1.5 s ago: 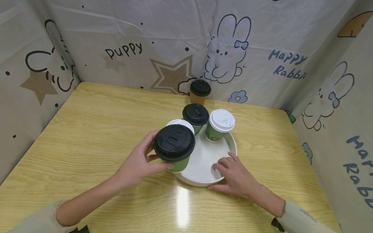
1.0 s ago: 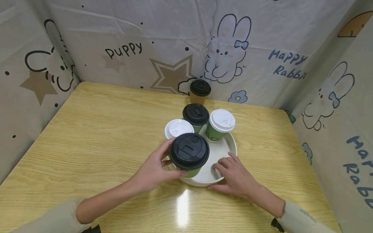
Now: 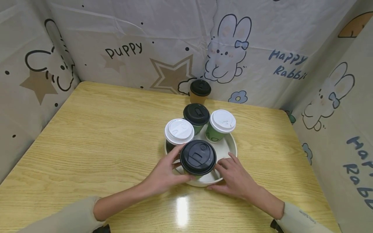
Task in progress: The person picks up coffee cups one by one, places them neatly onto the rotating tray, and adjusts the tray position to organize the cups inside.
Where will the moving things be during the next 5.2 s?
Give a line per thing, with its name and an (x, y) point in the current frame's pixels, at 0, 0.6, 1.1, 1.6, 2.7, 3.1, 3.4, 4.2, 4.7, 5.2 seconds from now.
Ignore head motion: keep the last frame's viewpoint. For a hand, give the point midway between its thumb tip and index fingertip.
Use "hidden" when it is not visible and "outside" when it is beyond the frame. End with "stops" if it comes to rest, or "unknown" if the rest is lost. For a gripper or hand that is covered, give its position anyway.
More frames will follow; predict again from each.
left hand: (189, 158) (190, 159) (189, 160) (187, 160) (190, 157) (201, 165) (200, 164) (200, 164) (199, 163) (196, 163)
right hand: (206, 176) (207, 176) (207, 176) (206, 176) (205, 177) (205, 177) (205, 177) (216, 172) (216, 166) (215, 168)

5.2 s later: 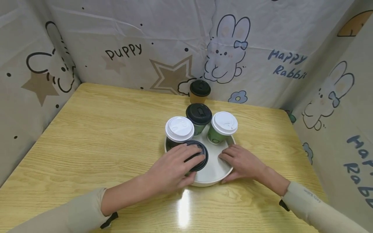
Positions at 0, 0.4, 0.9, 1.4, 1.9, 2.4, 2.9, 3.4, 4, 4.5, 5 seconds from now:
green coffee cup with black lid: (192, 158) (189, 157) (187, 154) (184, 152) (183, 149) stops
dark coffee cup with white lid: (179, 133) (180, 131) (182, 128) (183, 126) (186, 123) stops
green printed coffee cup with black lid: (198, 119) (201, 119) (204, 119) (207, 120) (210, 121) stops
green coffee cup with white lid: (223, 127) (224, 130) (226, 132) (228, 135) (229, 138) stops
left hand: (196, 163) (192, 160) (192, 158) (188, 155) (184, 153) (182, 152) (182, 152) (183, 152) (176, 109) (177, 98) (179, 98)
right hand: (215, 168) (213, 170) (211, 173) (208, 175) (205, 177) (205, 178) (207, 176) stops

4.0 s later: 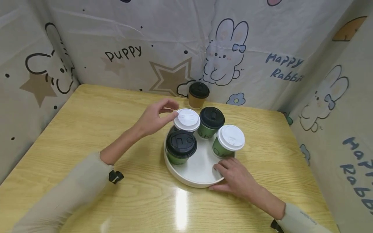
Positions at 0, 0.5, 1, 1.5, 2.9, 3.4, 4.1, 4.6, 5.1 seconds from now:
brown coffee cup with black lid: (198, 95) (198, 95) (198, 95) (198, 95) (200, 94) (199, 94) (191, 91) (181, 94) (176, 99)
left hand: (175, 111) (176, 100) (178, 100) (183, 96) (192, 95) (193, 94) (185, 92) (175, 95) (170, 99)

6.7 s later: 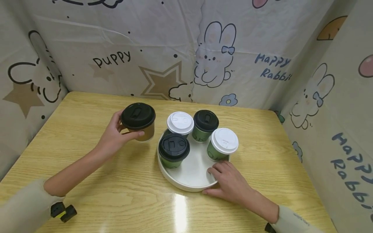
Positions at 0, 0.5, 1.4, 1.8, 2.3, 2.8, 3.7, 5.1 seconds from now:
brown coffee cup with black lid: (139, 122) (133, 139) (139, 154) (152, 161) (165, 166) (182, 171) (201, 168) (202, 167)
left hand: (134, 120) (129, 137) (135, 153) (147, 158) (159, 163) (175, 166) (194, 164) (198, 166)
right hand: (202, 180) (202, 180) (201, 180) (201, 180) (203, 176) (209, 171) (205, 178) (206, 173)

